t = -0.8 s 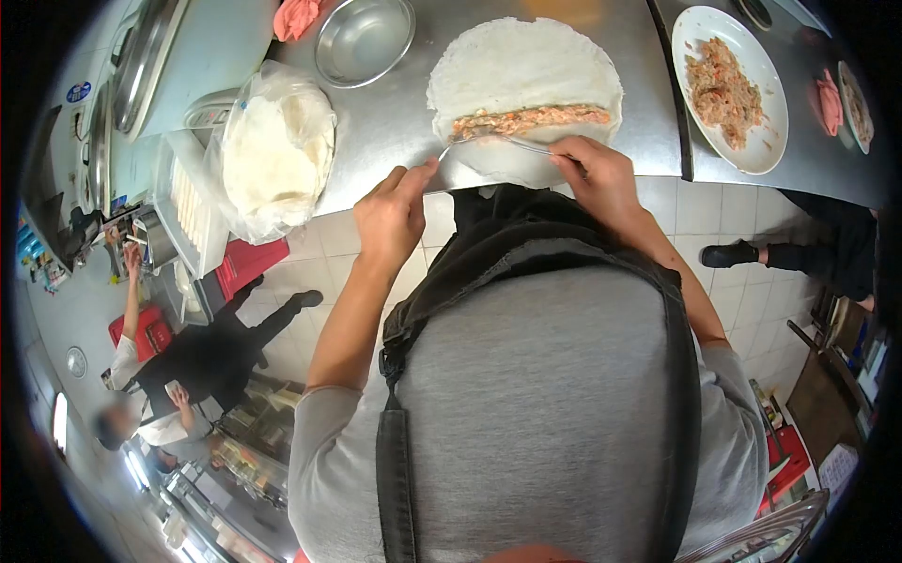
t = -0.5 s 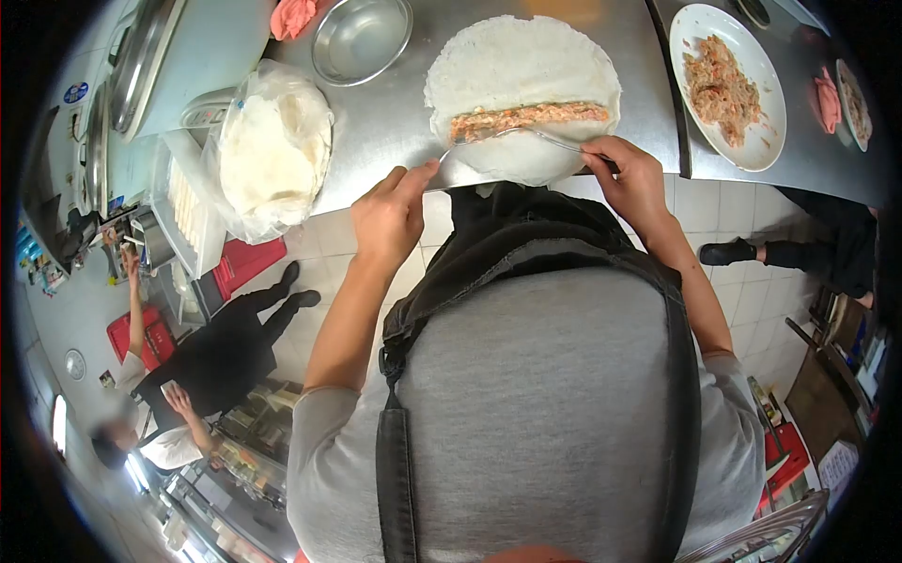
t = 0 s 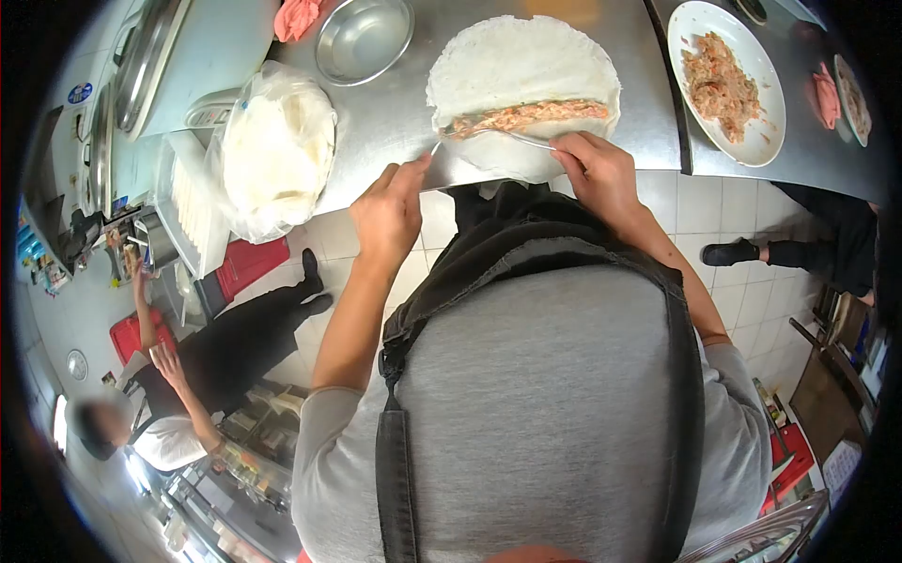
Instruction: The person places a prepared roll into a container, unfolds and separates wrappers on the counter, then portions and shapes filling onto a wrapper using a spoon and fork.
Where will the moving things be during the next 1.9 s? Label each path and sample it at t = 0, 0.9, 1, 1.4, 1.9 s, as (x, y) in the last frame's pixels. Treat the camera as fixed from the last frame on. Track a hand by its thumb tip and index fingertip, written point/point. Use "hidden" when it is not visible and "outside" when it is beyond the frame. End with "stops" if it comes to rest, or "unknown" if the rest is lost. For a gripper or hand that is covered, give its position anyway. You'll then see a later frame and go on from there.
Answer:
metal spoon: (441, 138) (514, 127) (516, 124) (547, 125) (544, 121)
metal fork: (526, 138) (598, 135) (609, 139) (625, 145) (613, 141)
left hand: (417, 171)/(423, 156) (484, 152)/(497, 137) (484, 152)/(498, 137) (509, 149)/(527, 134) (510, 151)/(530, 133)
right hand: (559, 148)/(560, 144) (626, 156)/(628, 148) (633, 157)/(635, 149) (650, 162)/(652, 154) (638, 156)/(639, 151)

